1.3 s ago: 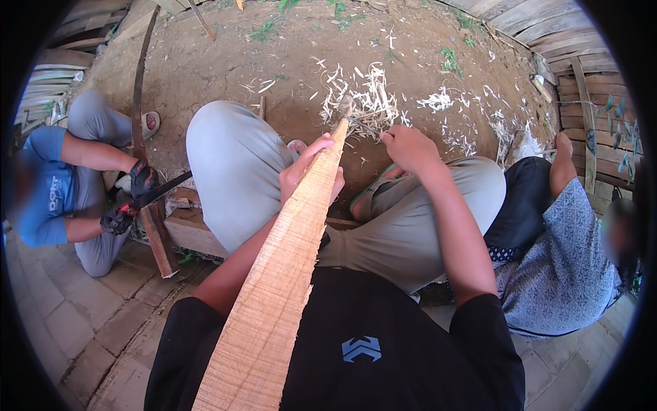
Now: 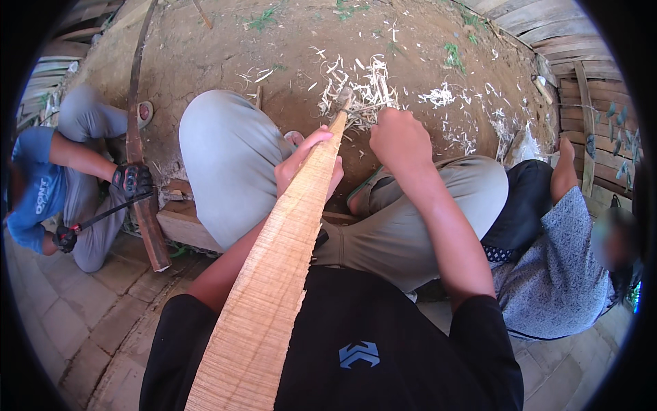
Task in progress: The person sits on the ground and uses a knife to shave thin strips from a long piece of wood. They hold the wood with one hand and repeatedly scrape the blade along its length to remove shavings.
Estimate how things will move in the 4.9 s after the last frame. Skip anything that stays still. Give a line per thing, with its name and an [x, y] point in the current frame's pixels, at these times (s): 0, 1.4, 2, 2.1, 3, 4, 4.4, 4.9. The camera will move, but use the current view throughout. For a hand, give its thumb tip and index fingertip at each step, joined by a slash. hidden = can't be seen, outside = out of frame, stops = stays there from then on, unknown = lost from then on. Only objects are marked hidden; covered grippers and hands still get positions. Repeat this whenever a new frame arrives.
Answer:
long pale wooden stave: [293, 230] [292, 225] [297, 228] [298, 228] [300, 225] [290, 225] [284, 212] [293, 229]
small carving knife: [365, 122] [369, 123] [375, 124] [379, 124] [367, 112] [370, 126] stops
left hand: [338, 160]/[329, 131] [335, 160]/[325, 133] [337, 164]/[329, 135] [336, 167]/[331, 137] [333, 156]/[326, 143] [340, 160]/[319, 140] [335, 165]/[319, 143] [337, 160]/[329, 138]
right hand: [376, 130]/[384, 132] [382, 130]/[391, 134] [390, 127]/[400, 130] [394, 127]/[403, 131] [386, 127]/[387, 127] [379, 134]/[389, 141] [371, 141]/[381, 148] [366, 149]/[376, 149]

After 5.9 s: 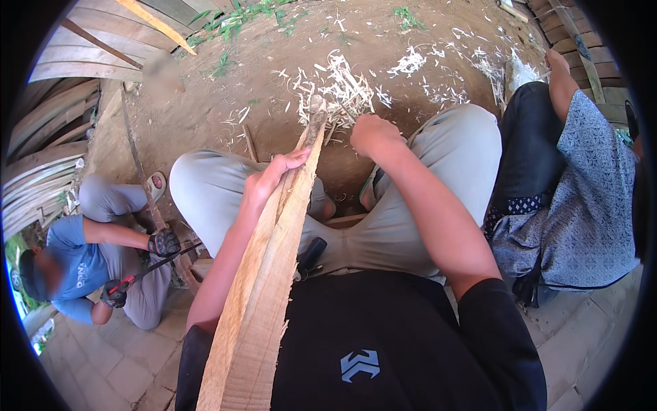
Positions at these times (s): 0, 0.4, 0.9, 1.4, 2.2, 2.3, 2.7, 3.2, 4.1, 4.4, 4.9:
long pale wooden stave: [273, 238] [270, 239] [269, 246] [268, 250] [261, 246] [262, 246] [261, 245] [265, 249] [266, 248] [266, 247] [272, 251]
small carving knife: [346, 122] [343, 126] [340, 131] [336, 137] [331, 144] [331, 143] [325, 138] [316, 134] [324, 139] [311, 134] [316, 127]
left hand: [297, 181]/[303, 161] [295, 178]/[298, 155] [295, 186]/[297, 165] [317, 179]/[298, 162] [304, 173]/[285, 156] stops
right hand: [363, 136]/[364, 133] [351, 143]/[352, 137] [348, 140]/[348, 134] [352, 148]/[357, 143] [344, 156]/[350, 154] [346, 160]/[350, 155] [342, 161]/[344, 155] [334, 157]/[334, 156] [340, 156]/[342, 149] [327, 155]/[328, 150] [335, 143]/[334, 136]

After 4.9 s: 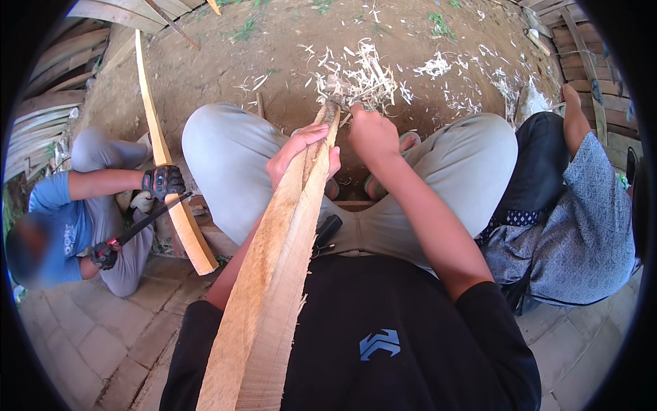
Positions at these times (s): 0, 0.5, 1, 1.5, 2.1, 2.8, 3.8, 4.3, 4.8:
long pale wooden stave: [288, 223] [287, 219] [285, 218] [281, 211] [267, 206] [270, 207] [272, 207] [287, 212] [283, 211]
small carving knife: [345, 106] [343, 101] [363, 98] [361, 121] [347, 114] [355, 104] [354, 105] [363, 106] [353, 98]
right hand: [361, 126]/[360, 119] [353, 120]/[353, 119] [373, 113]/[375, 108] [367, 128]/[378, 126] [357, 140]/[358, 132] [362, 119]/[366, 114] [363, 118]/[363, 117] [383, 111]/[386, 110] [368, 111]/[367, 108]

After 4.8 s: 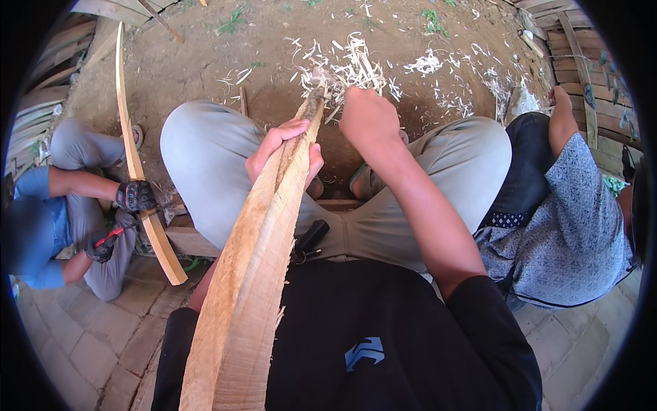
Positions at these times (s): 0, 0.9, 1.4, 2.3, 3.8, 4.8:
long pale wooden stave: [267, 218] [267, 218] [265, 217] [264, 218] [257, 206] [260, 213]
small carving knife: [340, 98] [339, 92] [350, 98] [328, 87] [339, 106] [327, 93]
right hand: [355, 111]/[354, 108] [354, 96]/[353, 95] [366, 106]/[366, 105] [339, 96]/[337, 96] [352, 129]/[353, 123] [340, 109]/[339, 102]

